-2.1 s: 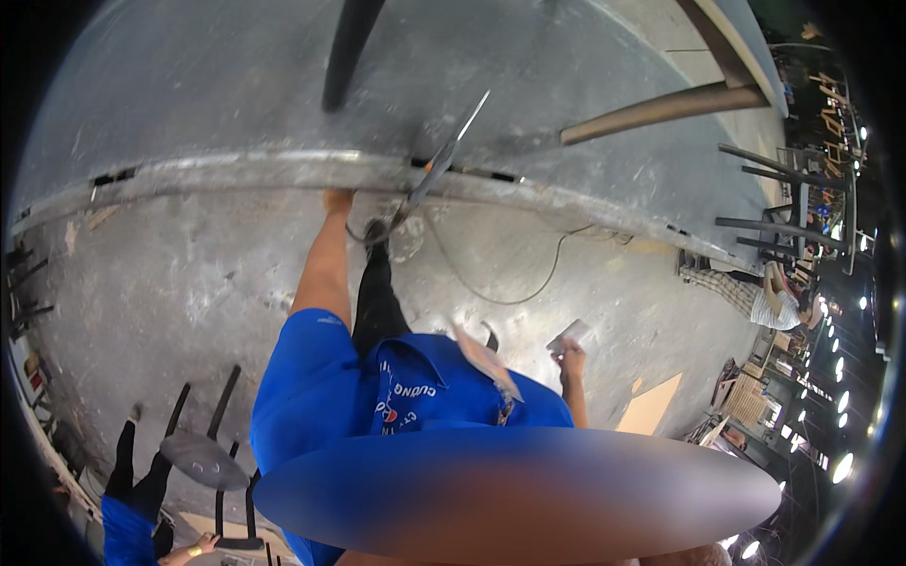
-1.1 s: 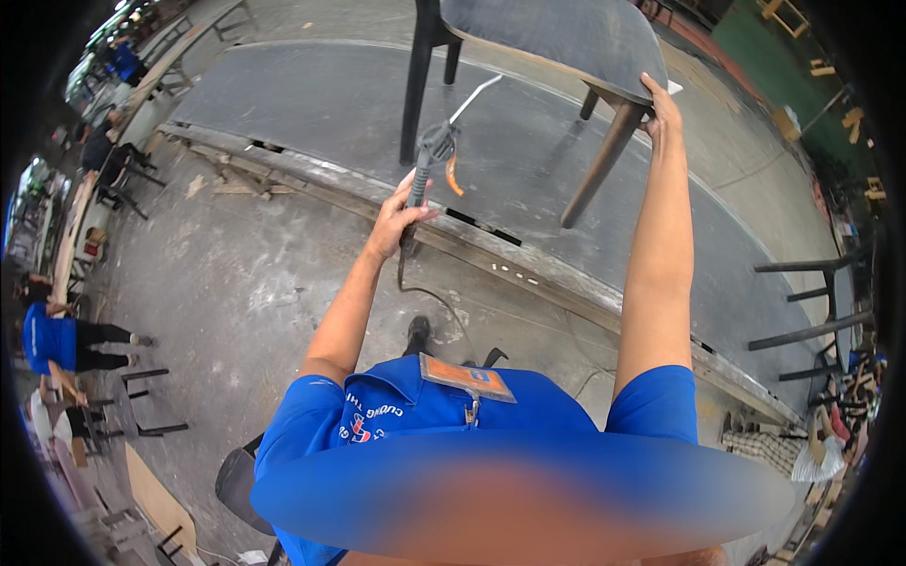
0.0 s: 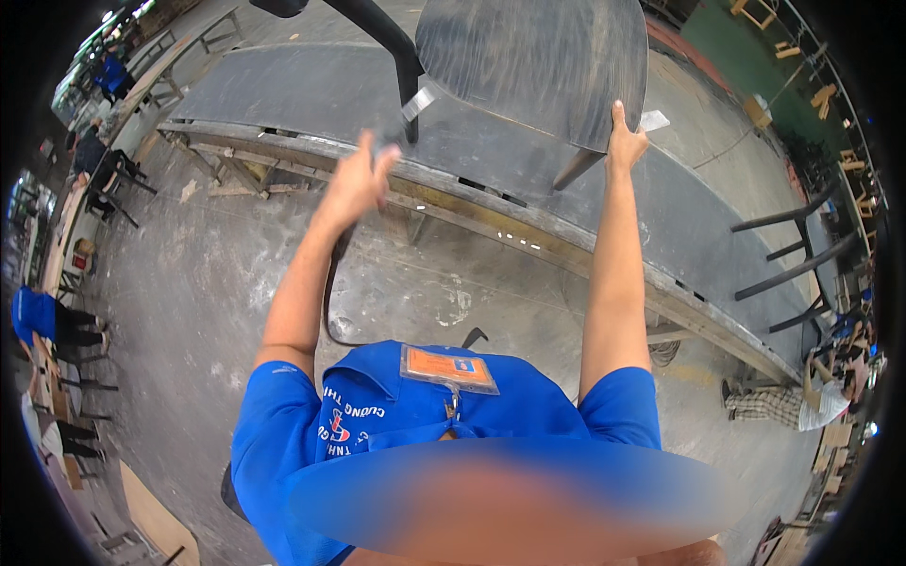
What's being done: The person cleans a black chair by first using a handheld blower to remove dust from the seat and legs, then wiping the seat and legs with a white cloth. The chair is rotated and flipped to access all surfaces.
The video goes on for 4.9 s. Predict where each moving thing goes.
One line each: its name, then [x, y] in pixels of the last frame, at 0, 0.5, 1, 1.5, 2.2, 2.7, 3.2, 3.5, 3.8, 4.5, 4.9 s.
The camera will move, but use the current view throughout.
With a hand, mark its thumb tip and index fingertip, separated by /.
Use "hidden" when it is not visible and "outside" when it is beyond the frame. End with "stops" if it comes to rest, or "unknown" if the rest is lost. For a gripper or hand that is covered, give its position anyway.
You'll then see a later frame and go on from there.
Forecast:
black wooden chair: [531, 64] [542, 84] [518, 71] [510, 52] [491, 28] [543, 45] [533, 54] [565, 72] [580, 62] [558, 74] [512, 72]
air blow gun with hose: [385, 144] [555, 42] [370, 114] [203, 194] [441, 216] [449, 286] [469, 181] [470, 182] [463, 190] stops
small white chalk piece: hidden [419, 208] [419, 208] [419, 208] [419, 208] [419, 208] [419, 208] [419, 208] [419, 208] [420, 222] [360, 195]
white sandpaper sheet: [653, 122] [648, 131] [643, 123] [638, 117] [631, 102] [626, 91] [625, 82] [625, 79] [623, 81] [617, 86] [613, 89]
left hand: [397, 151]/[377, 146] [576, 60]/[541, 43] [380, 133]/[342, 126] [216, 198]/[200, 218] [472, 223]/[440, 221] [463, 286]/[449, 283] [478, 188]/[466, 179] [478, 197]/[467, 180] [417, 225]/[417, 222] [419, 225]/[416, 223] [362, 196]/[359, 191]
right hand: [613, 101]/[626, 112] [608, 115]/[625, 129] [602, 106]/[620, 120] [597, 102]/[611, 114] [577, 79]/[597, 90] [581, 73]/[590, 78] [593, 71]/[600, 74] [602, 70]/[607, 78] [613, 63]/[621, 74] [608, 67]/[612, 77] [583, 85]/[592, 87]

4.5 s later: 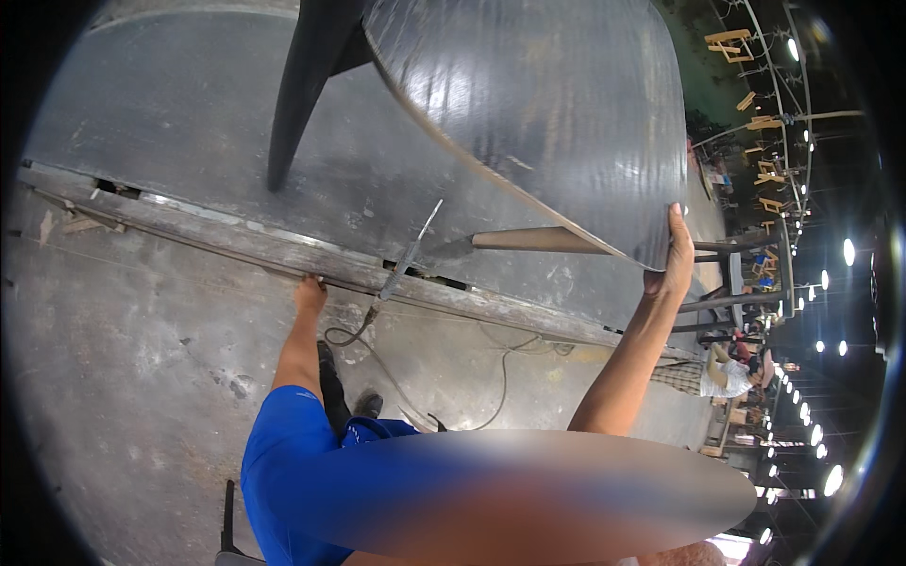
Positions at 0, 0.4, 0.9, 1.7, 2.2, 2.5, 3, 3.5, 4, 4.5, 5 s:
black wooden chair: [545, 113] [533, 152] [534, 202] [500, 131] [474, 223] [464, 204] [476, 179] [468, 222] [488, 213] [477, 183] [503, 209]
small white chalk piece: [320, 280] [253, 314] [417, 359] [404, 380] [378, 338] [355, 387] [400, 60] [652, 155] hidden hidden hidden
white sandpaper sheet: [678, 248] [677, 261] [653, 309] [640, 323] [637, 329] [635, 324] [618, 345] [624, 336] [630, 335] [630, 301] [629, 290]
left hand: [320, 284]/[315, 281] [258, 322]/[250, 310] [407, 388]/[433, 387] [381, 403]/[398, 390] [359, 364]/[379, 361] [343, 407]/[344, 402] [421, 63]/[421, 29] [671, 175]/[674, 144] outside outside [670, 104]/[689, 87]
right hand: [674, 205]/[659, 199] [651, 254]/[648, 237] [624, 300]/[627, 281] [612, 316]/[613, 293] [607, 326]/[609, 304] [598, 326]/[604, 306] [575, 360]/[578, 336] [582, 348]/[588, 323] [596, 342]/[600, 315] [592, 304]/[599, 283] [606, 309]/[587, 276]

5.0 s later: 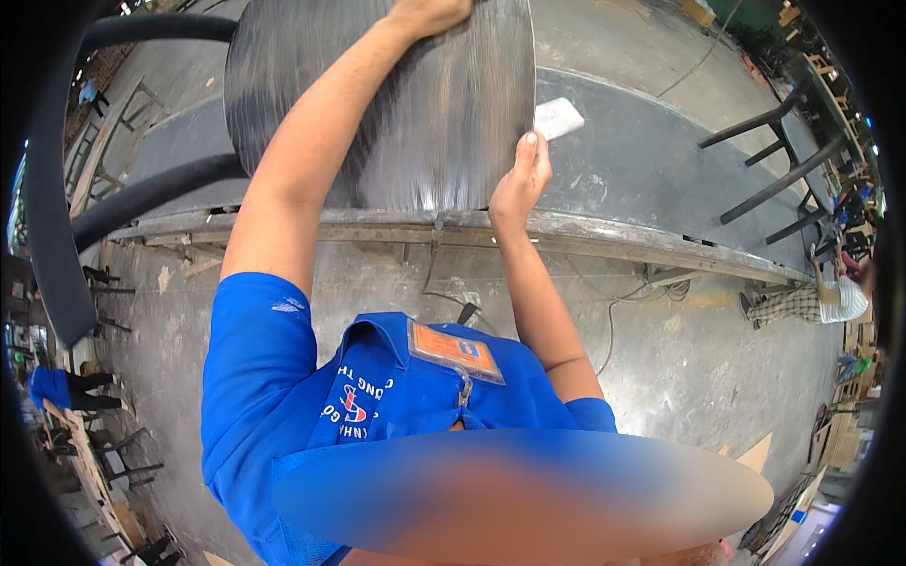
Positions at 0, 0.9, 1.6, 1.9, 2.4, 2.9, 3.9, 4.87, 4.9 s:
black wooden chair: [403, 99] [362, 77] [310, 104] [349, 68] [354, 44] [348, 61] [331, 42] [327, 54] [325, 54]
small white chalk piece: hidden [196, 220] [139, 208] [120, 204] [186, 250] hidden hidden hidden hidden
white sandpaper sheet: [558, 119] [545, 111] [536, 120] [515, 74] [498, 46] [495, 48] [481, 49] stops
left hand: outside [193, 223]/[195, 212] [129, 231]/[132, 214] [118, 204]/[123, 181] [181, 254]/[187, 242] [190, 158]/[202, 152] unknown
right hand: [532, 136]/[521, 125] [499, 111]/[509, 104] [496, 139]/[501, 132] [478, 89]/[478, 85] [454, 54]/[454, 48] [467, 80]/[454, 72] [458, 73]/[444, 67] [453, 81]/[441, 69] [454, 81]/[442, 69]

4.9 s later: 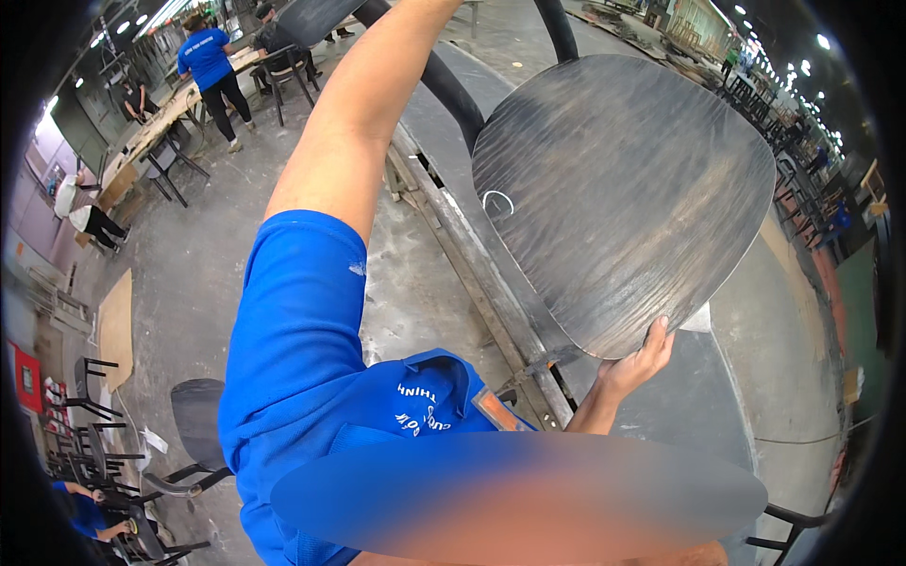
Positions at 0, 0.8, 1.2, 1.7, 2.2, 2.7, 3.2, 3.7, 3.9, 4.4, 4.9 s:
black wooden chair: [623, 198] [627, 176] [647, 166] [658, 176] [702, 247] [755, 225] [760, 208] [762, 207] [753, 209] [707, 405] [666, 413]
air blow gun with hose: [538, 368] [538, 368] [538, 368] [538, 368] [538, 368] [538, 368] [538, 368] [549, 356] [569, 324] [561, 270] [560, 300]
small white chalk piece: hidden [421, 68] [515, 123] [524, 138] [548, 172] [588, 218] [512, 346] hidden hidden hidden hidden
white sandpaper sheet: [698, 318] [711, 287] [710, 320] [707, 356] [701, 389] [759, 354] [771, 326] [762, 336] [756, 345] [760, 342] hidden
left hand: outside [421, 72]/[425, 68] [511, 121]/[523, 128] [521, 136]/[532, 147] [541, 172]/[552, 184] [583, 222]/[589, 222] [520, 353]/[522, 343] [529, 374]/[531, 357] [557, 343]/[558, 316] [555, 269]/[582, 264] [664, 229]/[624, 237]
right hand: [663, 322]/[667, 300] [690, 288]/[680, 278] [625, 300]/[651, 294] [640, 292]/[649, 300] [682, 400]/[681, 409] [755, 357]/[752, 366] [774, 325]/[770, 332] [761, 338]/[758, 345] [754, 348]/[754, 351] [765, 335]/[766, 342] [743, 341]/[735, 356]

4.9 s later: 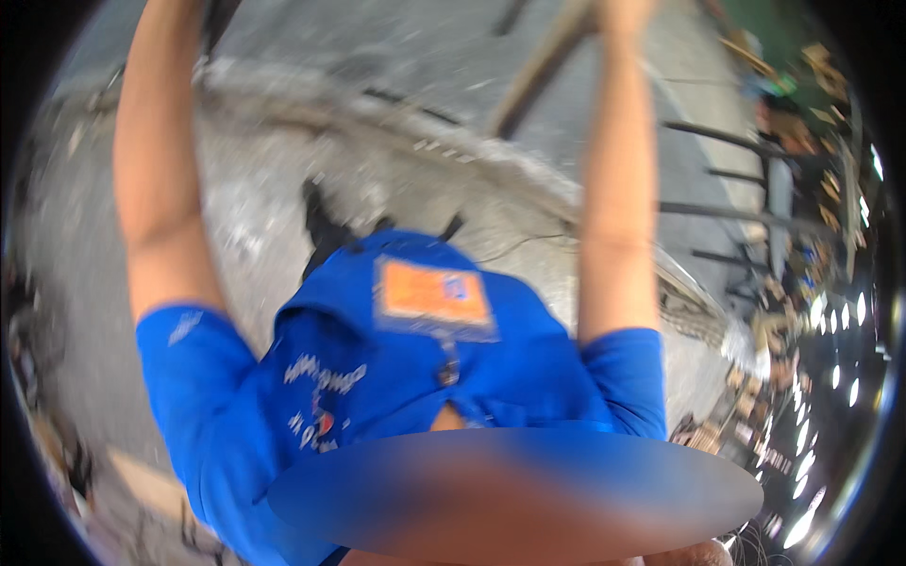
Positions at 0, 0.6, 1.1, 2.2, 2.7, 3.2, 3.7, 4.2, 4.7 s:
black wooden chair: [545, 64] [550, 42] [631, 33] hidden hidden hidden hidden hidden outside
air blow gun with hose: [302, 26] [340, 55] [355, 91] stops
small white chalk piece: hidden hidden hidden [312, 215] [185, 146] hidden hidden hidden outside
white sandpaper sheet: hidden hidden outside hidden outside outside outside outside [534, 14]
left hand: outside [358, 60]/[349, 77] [382, 102]/[364, 86] [316, 217]/[312, 215] [187, 145]/[187, 142] unknown
right hand: outside outside outside outside outside outside outside outside [465, 23]/[489, 31]

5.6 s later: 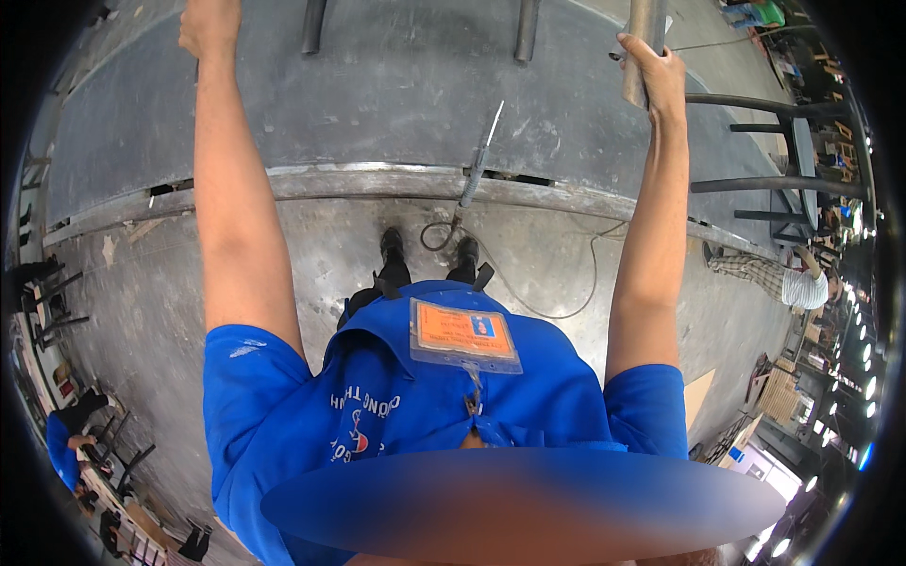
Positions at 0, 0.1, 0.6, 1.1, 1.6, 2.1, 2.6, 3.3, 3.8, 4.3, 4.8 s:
black wooden chair: [527, 21] [527, 17] outside hidden outside outside outside hidden outside hidden hidden
small white chalk piece: [190, 70] [189, 71] [184, 76] [373, 68] [513, 104] [340, 298] [279, 239] outside [458, 16] outside hidden
white sandpaper sheet: [665, 25] [667, 31] [641, 101] [607, 114] [546, 133] hidden hidden hidden hidden [770, 109] [778, 91]
left hand: outside outside [189, 75]/[182, 73] [381, 70]/[398, 66] [513, 114]/[521, 118] [341, 310]/[354, 283] [280, 249]/[305, 228] outside [462, 18]/[442, 13] outside unknown
right hand: [623, 40]/[628, 45] [619, 46]/[625, 52] [583, 129]/[596, 123] [552, 144]/[568, 142] [512, 198]/[527, 166] [499, 37]/[505, 34] [619, 99]/[625, 100] [745, 110]/[741, 121] [746, 93]/[740, 100] [734, 110]/[732, 109] [743, 86]/[734, 92]

